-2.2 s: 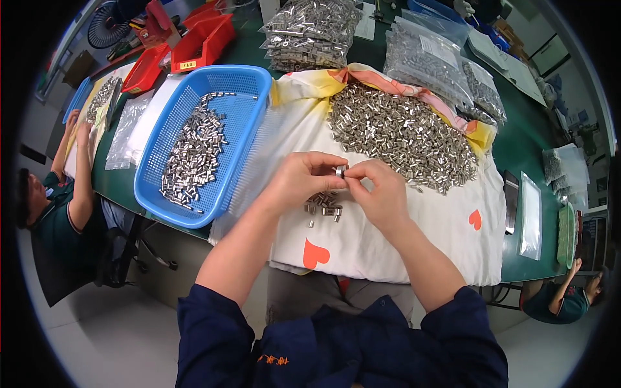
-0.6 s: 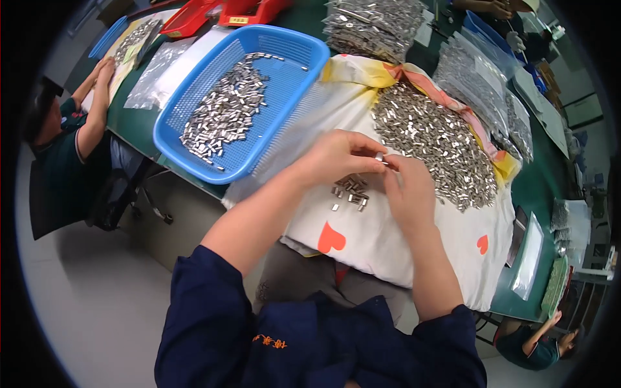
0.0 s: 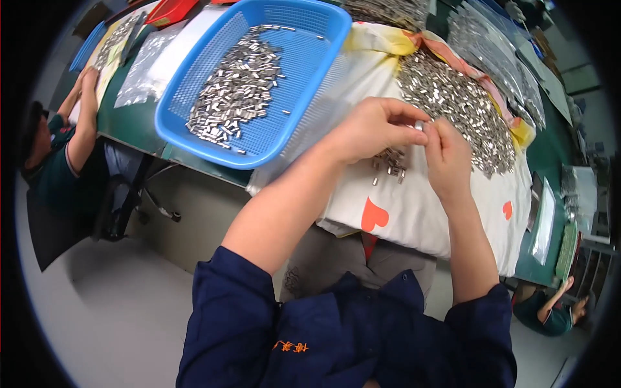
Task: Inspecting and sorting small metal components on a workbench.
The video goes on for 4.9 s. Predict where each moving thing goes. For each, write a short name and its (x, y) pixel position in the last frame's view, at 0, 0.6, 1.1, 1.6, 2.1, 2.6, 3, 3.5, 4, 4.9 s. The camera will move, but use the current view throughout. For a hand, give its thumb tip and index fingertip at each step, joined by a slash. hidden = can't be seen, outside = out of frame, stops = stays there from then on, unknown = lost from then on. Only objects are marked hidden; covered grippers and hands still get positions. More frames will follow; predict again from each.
round metal ring gauge: (419, 126) (394, 128) (439, 167) (474, 215) (466, 201) (450, 211) (415, 165) (405, 118) (402, 141) (401, 141)
left hand: (420, 137)/(423, 121) (391, 138)/(395, 122) (435, 168)/(443, 155) (473, 216)/(476, 204) (472, 205)/(471, 189) (448, 211)/(456, 196) (407, 166)/(414, 142) (403, 115)/(408, 103) (400, 146)/(410, 132) (400, 151)/(406, 133)
right hand: (425, 125)/(430, 139) (414, 137)/(412, 133) (457, 177)/(457, 170) (476, 222)/(479, 216) (486, 210)/(489, 207) (525, 150)/(524, 147) (517, 170)/(515, 163) (437, 141)/(439, 138) (421, 142)/(422, 135) (413, 148)/(418, 143)

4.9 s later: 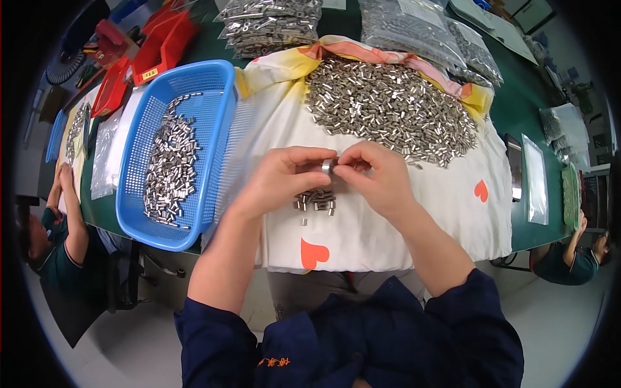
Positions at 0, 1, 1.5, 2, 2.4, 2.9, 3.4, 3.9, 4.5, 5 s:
round metal ring gauge: (328, 168) (327, 153) (325, 153) (334, 167) (331, 162) (323, 150) (325, 157) (337, 174) (325, 156) (321, 149)
left hand: (328, 179)/(333, 156) (324, 164)/(331, 140) (324, 164)/(328, 142) (332, 180)/(337, 158) (331, 178)/(338, 156) (319, 158)/(323, 135) (326, 168)/(330, 147) (332, 188)/(341, 165) (322, 166)/(328, 141) (318, 160)/(322, 136)
right hand: (341, 171)/(346, 164) (348, 146)/(346, 142) (338, 158)/(336, 154) (349, 139)/(347, 133) (344, 140)/(341, 135) (336, 152)/(333, 147) (338, 157)/(336, 146) (339, 142)/(337, 135) (355, 129)/(355, 123) (332, 152)/(332, 146)

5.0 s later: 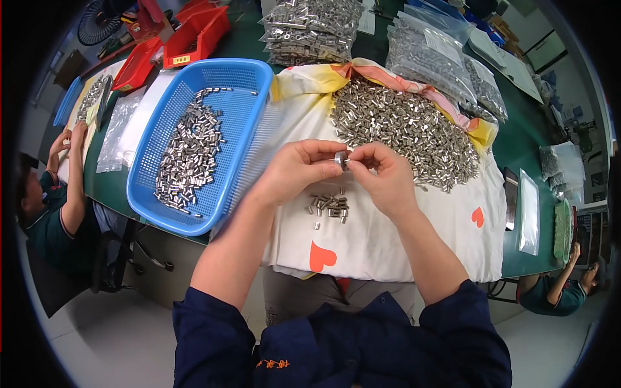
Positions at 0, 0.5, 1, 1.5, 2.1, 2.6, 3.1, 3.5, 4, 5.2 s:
round metal ring gauge: (341, 160) (339, 164) (353, 190) (347, 156) (346, 169) (353, 186) (343, 160) (340, 161) (351, 182) (341, 160)
left hand: (337, 169)/(342, 149) (338, 173)/(344, 152) (346, 205)/(356, 185) (343, 168)/(350, 146) (344, 180)/(353, 160) (348, 198)/(357, 177) (339, 168)/(346, 149) (338, 171)/(343, 151) (348, 194)/(357, 174) (341, 170)/(344, 151)
right hand: (351, 165)/(352, 158) (352, 166)/(350, 161) (364, 153)/(363, 150) (358, 163)/(358, 157) (359, 171)/(358, 164) (361, 154)/(360, 149) (356, 164)/(356, 159) (354, 168)/(355, 160) (360, 148)/(358, 142) (355, 167)/(355, 161)

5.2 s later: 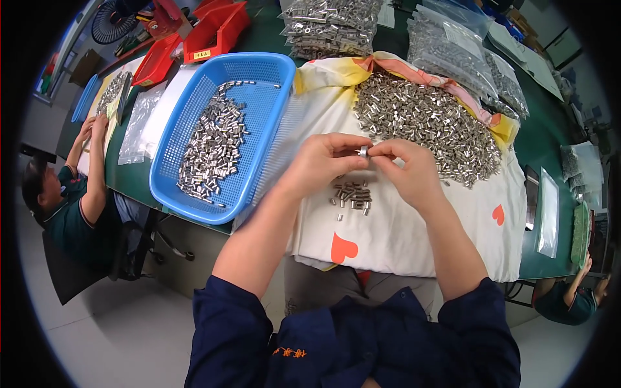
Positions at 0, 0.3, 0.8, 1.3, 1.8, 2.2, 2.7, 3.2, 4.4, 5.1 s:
round metal ring gauge: (364, 152) (371, 163) (377, 179) (362, 148) (363, 156) (378, 166) (370, 166) (360, 150) (367, 157) (363, 162)
small metal cylinder: hidden hidden hidden hidden hidden hidden hidden hidden (382, 149) (370, 159)
left hand: (363, 163)/(367, 144) (366, 173)/(373, 153) (372, 193)/(382, 174) (359, 159)/(364, 139) (362, 163)/(366, 146) (372, 177)/(380, 158) (365, 176)/(374, 158) (358, 156)/(363, 139) (363, 167)/(370, 146) (362, 171)/(368, 152)
right hand: (378, 159)/(378, 154) (381, 153)/(383, 142) (382, 148)/(379, 144) (374, 156)/(372, 149) (373, 159)/(375, 153) (391, 147)/(389, 142) (382, 149)/(380, 145) (375, 157)/(373, 151) (390, 152)/(388, 147) (381, 160)/(380, 155)

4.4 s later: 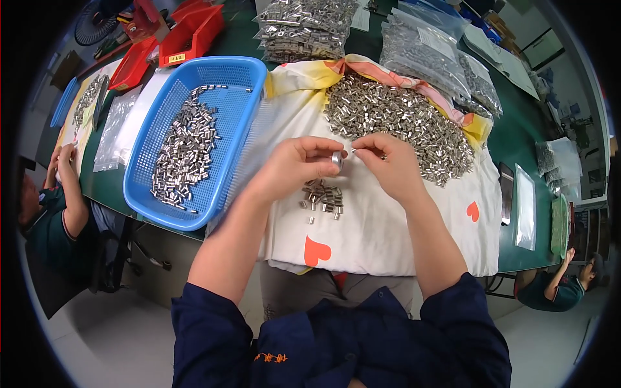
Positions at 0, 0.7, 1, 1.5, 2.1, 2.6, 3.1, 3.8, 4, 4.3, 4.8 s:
round metal ring gauge: (338, 160) (334, 165) (341, 173) (334, 155) (335, 164) (337, 163) (335, 155) (334, 161) (339, 171) (343, 176) (341, 178)
small metal cylinder: (353, 151) (341, 162) hidden hidden hidden hidden hidden hidden hidden hidden hidden
left hand: (334, 170)/(341, 149) (333, 174)/(339, 155) (338, 184)/(346, 168) (331, 162)/(336, 145) (334, 173)/(339, 154) (334, 174)/(343, 155) (330, 163)/(337, 145) (332, 170)/(337, 153) (337, 181)/(343, 165) (340, 188)/(348, 169) (341, 189)/(351, 171)
right hand: (361, 154)/(360, 149) (353, 163)/(351, 158) (359, 146)/(360, 143) (349, 160)/(347, 156) (347, 163)/(349, 156) (355, 149)/(354, 141) (347, 159)/(345, 155) (346, 166)/(346, 160) (357, 156)/(355, 148) (346, 138)/(344, 131) (354, 150)/(354, 150)

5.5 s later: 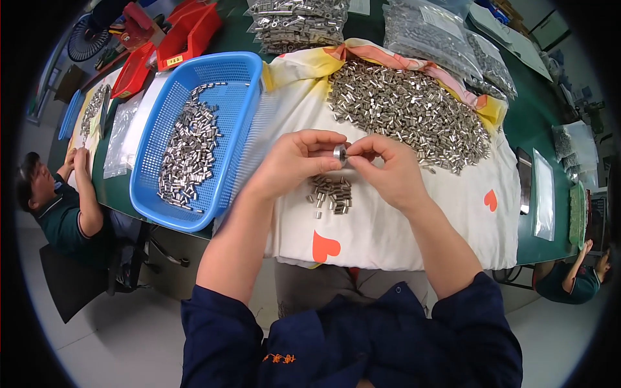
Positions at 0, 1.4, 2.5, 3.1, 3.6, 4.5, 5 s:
round metal ring gauge: (341, 153) (345, 167) (343, 152) (347, 153) (355, 168) (352, 143) (340, 150)
left hand: (336, 162)/(343, 141) (338, 180)/(349, 161) (342, 161)/(347, 142) (344, 165)/(351, 145) (351, 182)/(358, 162) (347, 153)/(351, 133) (338, 160)/(343, 141)
right hand: (353, 159)/(352, 154) (368, 136)/(366, 132) (356, 157)/(357, 153) (357, 156)/(356, 150) (378, 137)/(378, 128) (368, 148)/(365, 143) (351, 156)/(352, 151)

